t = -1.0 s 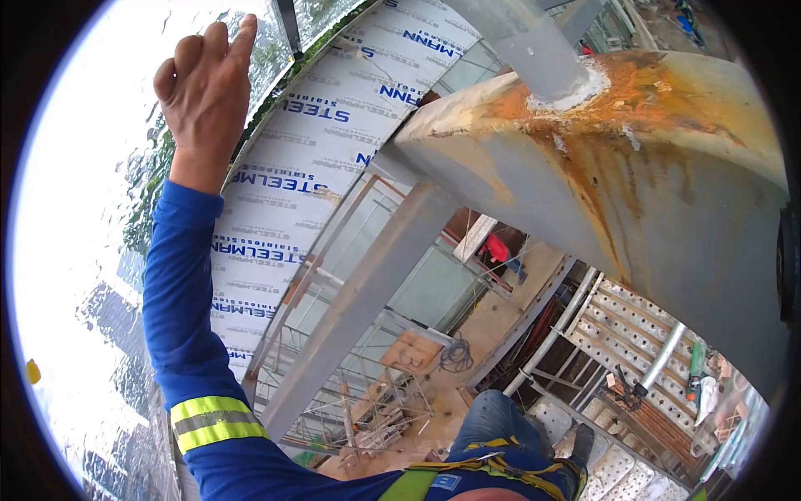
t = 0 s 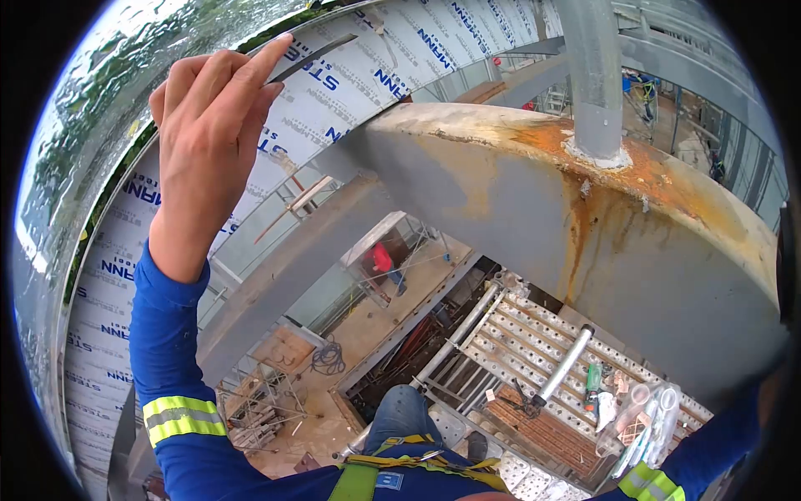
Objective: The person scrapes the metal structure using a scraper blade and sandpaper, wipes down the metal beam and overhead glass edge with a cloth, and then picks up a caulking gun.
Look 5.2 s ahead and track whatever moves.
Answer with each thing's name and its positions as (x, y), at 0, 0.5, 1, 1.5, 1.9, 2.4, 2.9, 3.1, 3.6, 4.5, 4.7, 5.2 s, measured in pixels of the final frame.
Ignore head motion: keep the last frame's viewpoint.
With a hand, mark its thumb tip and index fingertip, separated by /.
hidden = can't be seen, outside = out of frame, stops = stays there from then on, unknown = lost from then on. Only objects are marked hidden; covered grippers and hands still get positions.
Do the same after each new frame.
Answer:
metal scraper blade: hidden (451, 269) (498, 344) (457, 365) (475, 387) (518, 431) (455, 391) (414, 317) (440, 71) (480, 73) (486, 74) (487, 73)
crumpled brown printed paper: hidden hidden (539, 350) (483, 377) (504, 382) (570, 413) hidden hidden (765, 188) (769, 182) stops

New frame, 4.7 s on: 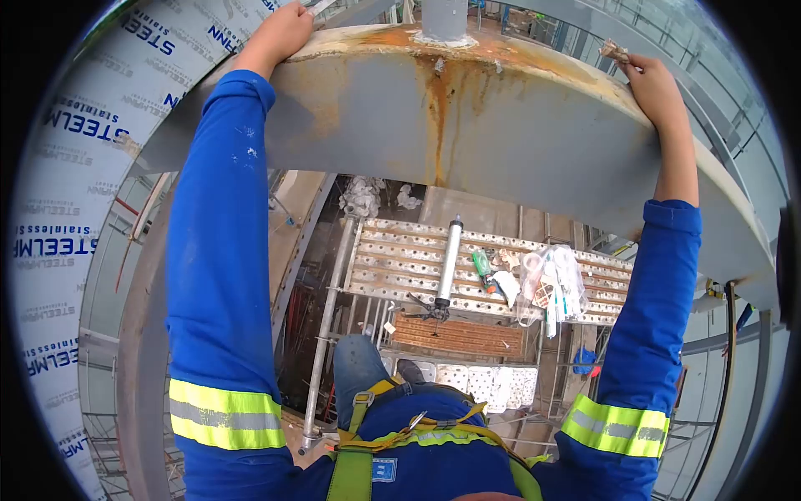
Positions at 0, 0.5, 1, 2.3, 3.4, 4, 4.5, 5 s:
metal scraper blade: (320, 6) (322, 4) (324, 6) (327, 9) hidden hidden outside outside
left hand: (303, 16)/(297, 14) (311, 10)/(303, 17) (310, 13)/(306, 18) (311, 15)/(305, 22) (307, 20)/(309, 21) (304, 14)/(299, 20) outside outside

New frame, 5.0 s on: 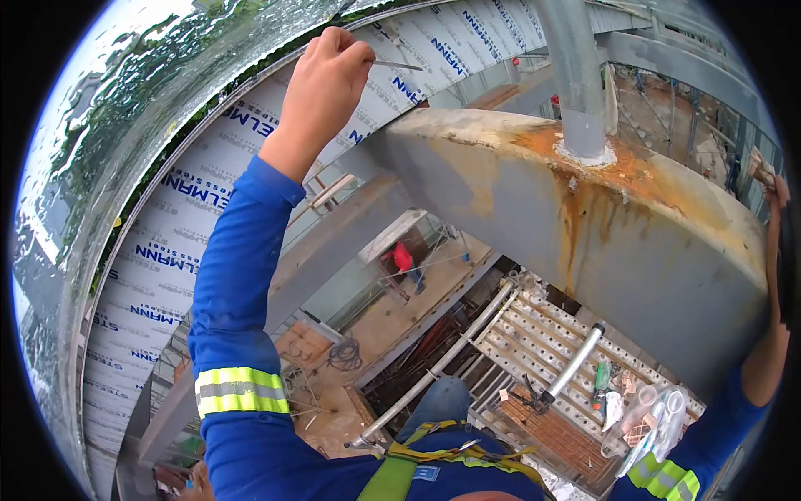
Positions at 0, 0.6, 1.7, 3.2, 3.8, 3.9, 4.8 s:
metal scraper blade: (396, 65) (305, 172) (420, 364) (440, 315) (448, 315) (440, 311) (428, 309)
crumpled brown printed paper: (762, 170) hidden (519, 356) (453, 370) (463, 375) (462, 385) (443, 354)
left hand: (366, 60)/(364, 50) (317, 206)/(319, 199) (418, 349)/(423, 358) (447, 331)/(448, 330) (455, 330)/(456, 331) (449, 324)/(449, 325) (438, 326)/(439, 325)

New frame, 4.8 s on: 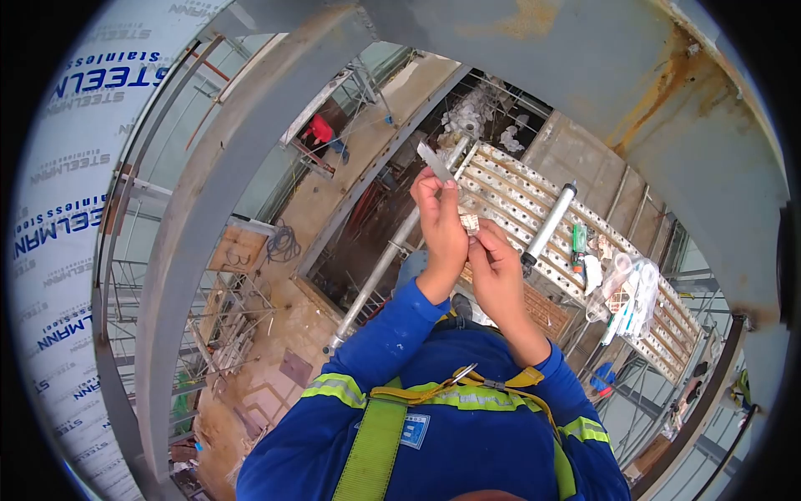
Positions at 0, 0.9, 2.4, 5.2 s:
metal scraper blade: (434, 164) (486, 167) (539, 249) hidden
crumpled brown printed paper: (469, 224) (488, 199) (405, 216) hidden
left hand: (453, 185)/(452, 185) (485, 190)/(481, 190) (472, 201)/(462, 198) unknown
right hand: (472, 242)/(462, 237) (497, 206)/(497, 189) (484, 299)/(463, 279) unknown

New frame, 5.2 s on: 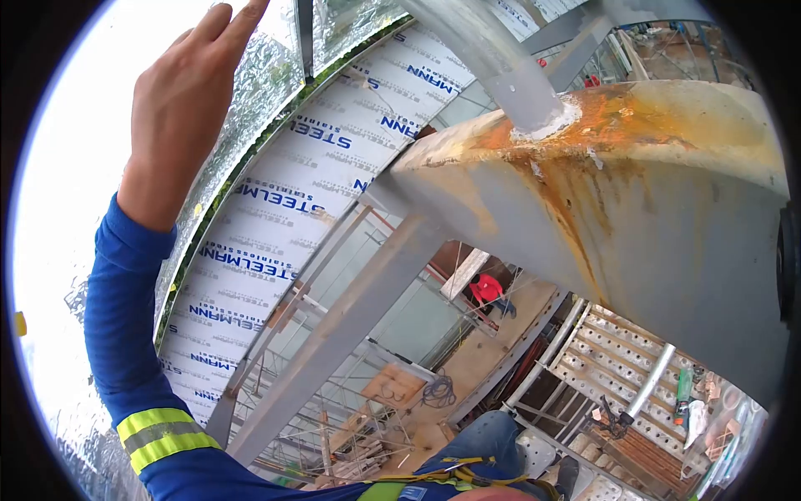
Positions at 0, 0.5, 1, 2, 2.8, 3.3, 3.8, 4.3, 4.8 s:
metal scraper blade: hidden hidden hidden hidden hidden hidden hidden (475, 296) (642, 435)

